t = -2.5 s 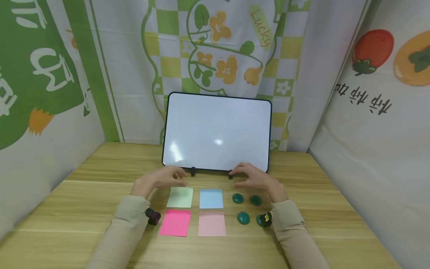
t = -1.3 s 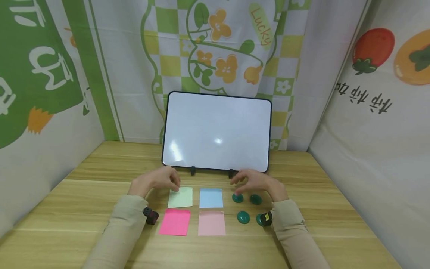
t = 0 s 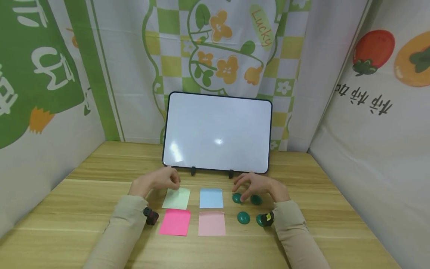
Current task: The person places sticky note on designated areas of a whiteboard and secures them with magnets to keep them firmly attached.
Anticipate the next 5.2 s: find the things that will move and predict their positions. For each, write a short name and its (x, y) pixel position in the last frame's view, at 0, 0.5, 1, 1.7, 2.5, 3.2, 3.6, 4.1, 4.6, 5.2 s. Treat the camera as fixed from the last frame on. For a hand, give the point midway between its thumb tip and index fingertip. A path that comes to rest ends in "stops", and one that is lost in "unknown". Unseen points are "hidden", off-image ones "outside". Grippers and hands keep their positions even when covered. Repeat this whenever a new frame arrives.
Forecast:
light green sticky note: (177, 199) (176, 199) (177, 199) (176, 199) (177, 199) (177, 198) (177, 197) (178, 195) (179, 194) (181, 191)
round green magnet: (237, 197) (237, 197) (237, 197) (237, 197) (237, 197) (235, 194) (235, 191) (234, 189) (233, 186) (232, 185)
right hand: (231, 195) (231, 196) (231, 196) (230, 197) (231, 196) (229, 193) (228, 191) (227, 189) (226, 186) (225, 185)

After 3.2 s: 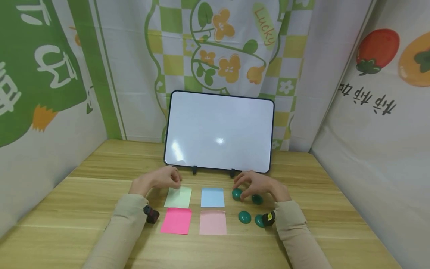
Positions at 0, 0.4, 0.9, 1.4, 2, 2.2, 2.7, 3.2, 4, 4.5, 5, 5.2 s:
light green sticky note: (178, 197) (178, 196) (179, 193) (181, 192) (183, 189) (181, 189) (180, 188) (181, 180) (182, 161) (182, 153) (182, 144) (182, 141)
round green magnet: (236, 194) (236, 191) (235, 188) (234, 186) (233, 184) (232, 183) (228, 180) (225, 177) (221, 170) (219, 169) stops
left hand: (174, 186) (174, 184) (174, 182) (175, 180) (176, 178) (176, 178) (177, 176) (179, 167) (176, 143) (176, 137) (177, 128) (176, 127)
right hand: (231, 192) (230, 190) (229, 188) (228, 185) (227, 184) (227, 183) (221, 181) (219, 178) (216, 170) (214, 169) stops

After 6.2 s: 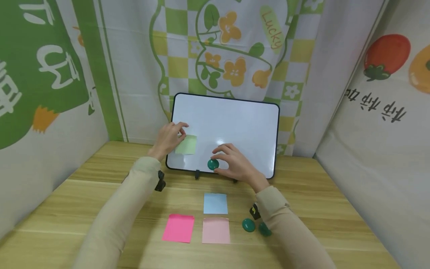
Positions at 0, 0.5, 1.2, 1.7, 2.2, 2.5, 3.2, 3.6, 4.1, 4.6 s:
round green magnet: (213, 164) (205, 155) (197, 147) (196, 140) (193, 139) (193, 137) stops
right hand: (208, 164) (200, 156) (191, 147) (190, 141) (188, 139) stops

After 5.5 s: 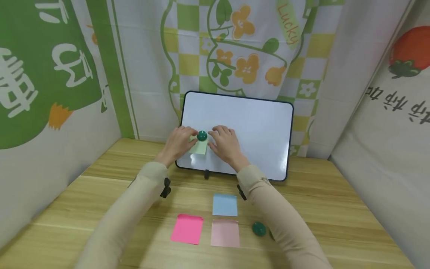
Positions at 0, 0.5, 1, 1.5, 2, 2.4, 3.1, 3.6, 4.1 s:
left hand: (192, 138) (193, 141) (196, 146) (201, 154) (205, 161) (206, 168) (205, 179) (201, 185) (197, 193)
right hand: (203, 138) (205, 140) (208, 143) (212, 147) (218, 152) (224, 159) (229, 175) (234, 181) (236, 187)

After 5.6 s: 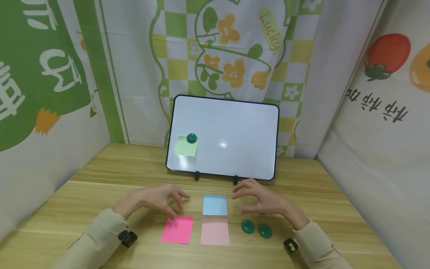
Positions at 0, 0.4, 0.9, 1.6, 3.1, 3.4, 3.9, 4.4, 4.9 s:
hot pink sticky note: (177, 229) (177, 229) (178, 229) (177, 229) (177, 228) (177, 228) (177, 228) (180, 224) (180, 221)
right hand: (231, 203) (233, 209) (236, 216) (241, 221) (241, 223) (240, 222) (239, 221) (239, 219) (238, 216)

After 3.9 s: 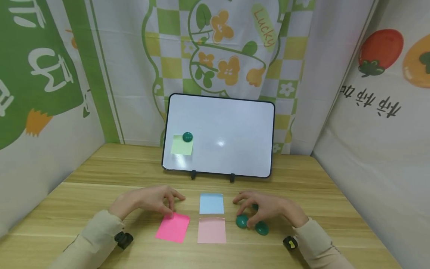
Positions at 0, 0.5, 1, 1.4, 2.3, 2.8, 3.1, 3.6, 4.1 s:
hot pink sticky note: (173, 228) (176, 224) (176, 221) (176, 220) (180, 210) (188, 194) (192, 186) (198, 174) (203, 164)
round green magnet: (243, 221) (242, 219) (241, 217) (240, 214) (237, 202) (232, 199) (230, 196) (227, 190) (224, 187)
left hand: (168, 213) (169, 210) (169, 208) (168, 206) (172, 197) (178, 183) (180, 176) (185, 165) (190, 155)
right hand: (236, 219) (235, 217) (234, 214) (234, 211) (232, 202) (227, 198) (225, 195) (221, 190) (219, 188)

